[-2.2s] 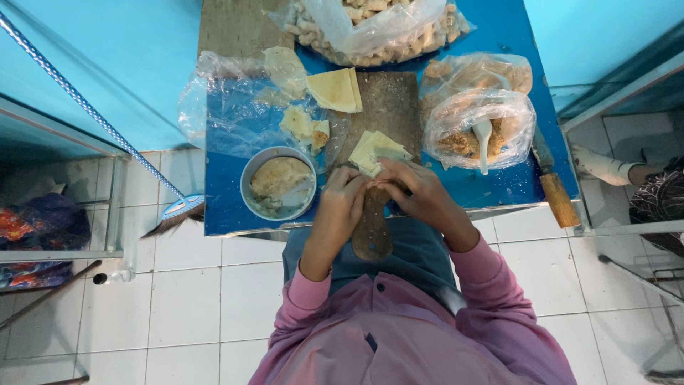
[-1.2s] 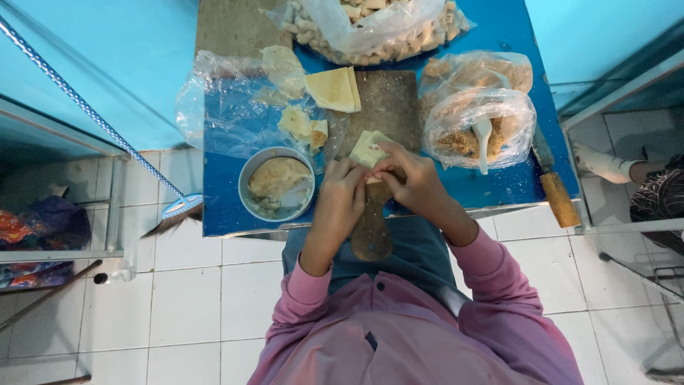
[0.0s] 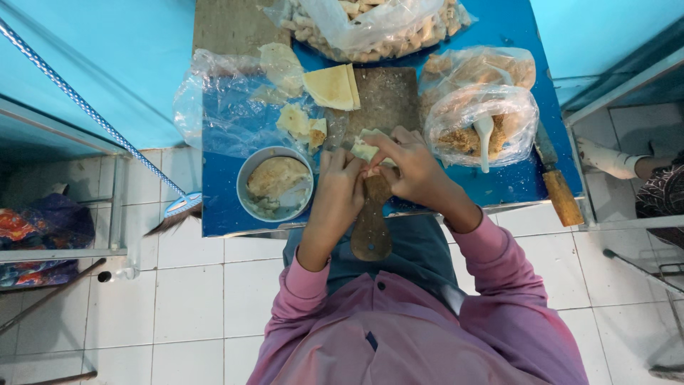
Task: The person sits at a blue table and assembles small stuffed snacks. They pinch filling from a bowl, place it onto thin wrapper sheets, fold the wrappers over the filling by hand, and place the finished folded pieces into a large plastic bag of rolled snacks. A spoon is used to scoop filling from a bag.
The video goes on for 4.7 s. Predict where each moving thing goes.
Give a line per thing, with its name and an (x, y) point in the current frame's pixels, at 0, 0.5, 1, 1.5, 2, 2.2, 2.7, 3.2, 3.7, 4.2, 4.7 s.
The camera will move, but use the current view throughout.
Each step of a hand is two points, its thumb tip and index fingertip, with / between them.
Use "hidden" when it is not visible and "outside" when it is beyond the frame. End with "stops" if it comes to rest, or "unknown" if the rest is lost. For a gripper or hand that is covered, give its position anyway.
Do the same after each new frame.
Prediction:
thin pale pastry wrapper: (366, 156) (367, 161) (367, 160) (362, 158) (357, 154) (370, 162) (379, 173) (405, 82) hidden hidden hidden
thin pale pastry wrapper: (374, 137) (374, 137) (374, 137) (374, 137) (374, 137) (374, 137) (374, 137) (374, 137) (374, 137) (374, 137) (390, 166)
white plastic spoon: (485, 139) (485, 139) (485, 139) (485, 139) (485, 139) (485, 139) (485, 139) (485, 139) (483, 139) (503, 133) (500, 133)
left hand: (360, 176)/(364, 168) (359, 170)/(358, 154) (355, 174)/(358, 164) (349, 163)/(352, 152) (358, 160)/(348, 134) (379, 172)/(359, 140) (376, 179)/(371, 160) (373, 177)/(369, 153) (367, 158)/(352, 135) (360, 156)/(355, 147) (361, 160)/(358, 147)
right hand: (382, 170)/(366, 137) (374, 175)/(367, 150) (371, 170)/(367, 140) (370, 159)/(360, 131) (375, 151)/(386, 103) (386, 170)/(399, 121) (390, 183)/(397, 126) (426, 108)/(440, 55) (462, 164)/(486, 132) (502, 135)/(506, 122) (525, 133)/(539, 113)

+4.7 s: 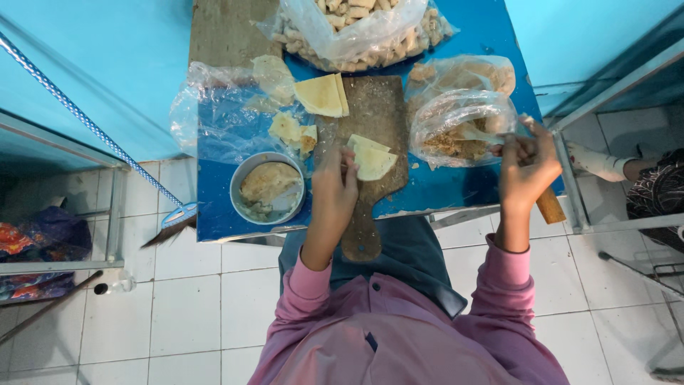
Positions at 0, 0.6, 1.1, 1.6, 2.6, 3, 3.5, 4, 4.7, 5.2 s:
thin pale pastry wrapper: (371, 163) (361, 180) (362, 178) (367, 176) (362, 178) (363, 183) (360, 180) (360, 179) (356, 171) (355, 165)
white plastic spoon: (486, 137) (399, 175) (378, 187) (487, 137) (468, 145) stops
left hand: (354, 165)/(350, 153) (344, 193)/(343, 171) (347, 183)/(341, 168) (361, 184)/(356, 176) (359, 190)/(358, 175) (361, 194)/(361, 184) (357, 195)/(361, 182) (354, 187)/(357, 177) (354, 191)/(358, 181) (353, 181)/(357, 175)
right hand: (511, 137)/(524, 118) (435, 171)/(445, 154) (408, 205)/(406, 201) (494, 157)/(519, 139) (371, 188)/(382, 158) (379, 196)/(371, 165) (375, 197)/(369, 161) (371, 183)/(368, 148) (373, 182)/(363, 154) (369, 176)/(360, 144)

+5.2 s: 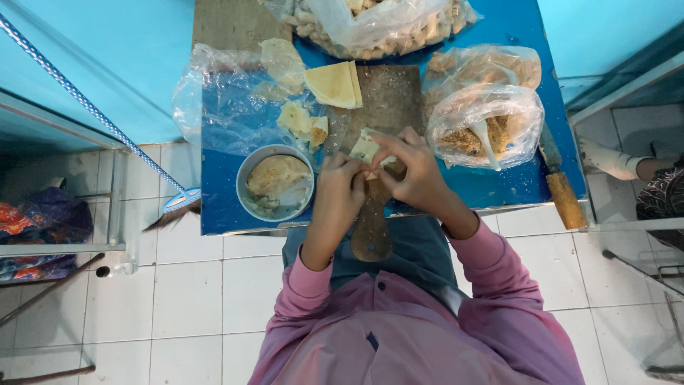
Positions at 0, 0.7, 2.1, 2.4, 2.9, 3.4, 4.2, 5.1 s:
thin pale pastry wrapper: (368, 161) (363, 158) (378, 174) (384, 180) hidden hidden hidden hidden
thin pale pastry wrapper: (374, 143) (374, 143) (374, 143) (374, 143) (374, 143) (374, 143) (379, 166) (376, 173)
white plastic spoon: (486, 142) (486, 142) (486, 142) (486, 142) (482, 140) (479, 138) (500, 127) (514, 144)
left hand: (361, 174)/(365, 168) (358, 170)/(361, 164) (382, 181)/(360, 139) (366, 173)/(354, 140) (371, 162)/(361, 140) (360, 154)/(357, 139) (366, 161)/(360, 148) (357, 177)/(352, 161)
right hand: (378, 170)/(370, 136) (371, 169)/(366, 143) (388, 184)/(393, 128) (389, 192)/(385, 135) (460, 84)/(526, 20) (479, 157)/(496, 132) (500, 124)/(515, 103) (548, 144)/(574, 121)

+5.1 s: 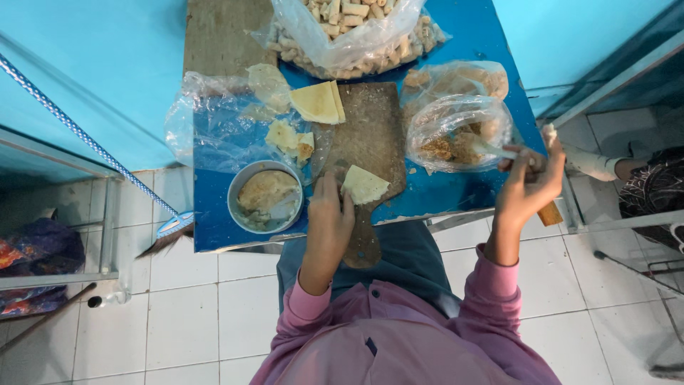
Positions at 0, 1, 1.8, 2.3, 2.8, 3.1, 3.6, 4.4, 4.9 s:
white plastic spoon: (494, 151) (391, 184) (502, 158) (467, 150) stops
left hand: (347, 190)/(341, 174) (349, 191)/(344, 170) (348, 191)/(344, 173) (349, 186)/(350, 179) (356, 195)/(358, 183) stops
right hand: (526, 149)/(547, 126) (420, 188)/(431, 168) (534, 161)/(552, 150) (382, 194)/(396, 169) (382, 193)/(404, 154) (385, 186)/(406, 149) (364, 197)/(372, 163) (372, 196)/(366, 165) (369, 184)/(362, 155)

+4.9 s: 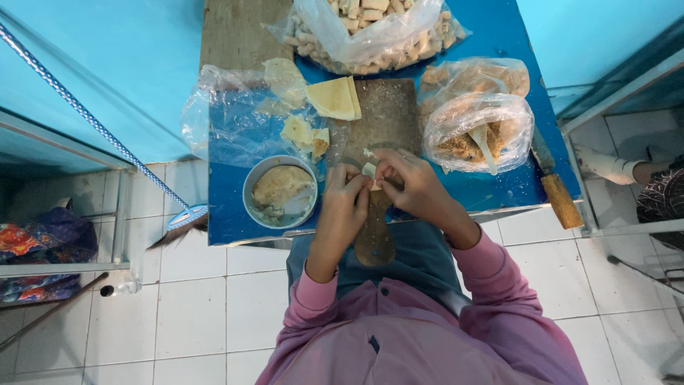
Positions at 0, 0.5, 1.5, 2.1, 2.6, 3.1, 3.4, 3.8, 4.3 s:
thin pale pastry wrapper: (372, 176) (371, 175) (372, 174) (368, 173) (364, 167) (366, 160) (371, 176) (393, 194) hidden
left hand: (367, 187)/(367, 181) (371, 194)/(370, 182) (364, 181)/(367, 176) (362, 180)/(363, 173) (357, 177)/(359, 167) (354, 174)/(355, 159) (369, 188)/(357, 160) (371, 214)/(360, 166) outside
right hand: (381, 182)/(375, 152) (384, 191)/(386, 161) (378, 183)/(373, 152) (373, 176)/(368, 145) (372, 170)/(363, 140) (372, 164)/(366, 127) (385, 181)/(383, 132) (404, 203)/(383, 144) outside

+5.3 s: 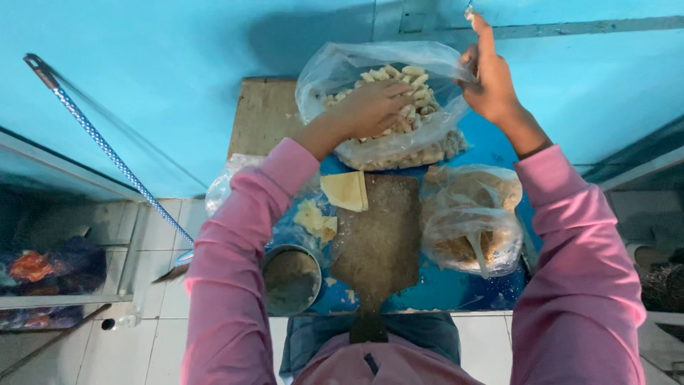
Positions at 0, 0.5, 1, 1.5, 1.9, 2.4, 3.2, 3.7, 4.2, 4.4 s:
stack of triangular yellow wrappers: (345, 190) (345, 190) (345, 190) (345, 190) (345, 190) (345, 190) (345, 190) (333, 185) (345, 173) (364, 183)
left hand: (399, 122)/(413, 101) (358, 111)/(349, 102) (370, 107)/(350, 90) (345, 64)/(344, 38) (332, 60)/(342, 36) (338, 97)/(339, 33) (320, 74)/(308, 49) (352, 321)/(361, 273) (314, 298)/(294, 250) (351, 287)/(344, 263)
right hand: (456, 80)/(474, 20) (453, 80)/(470, 7) (454, 81)/(469, 5) (378, 96)/(361, 74) (412, 112)/(397, 93) (444, 166)/(423, 126) (445, 138)/(423, 99) (345, 203)/(330, 163) (362, 185)/(351, 146) (379, 192)/(382, 156)

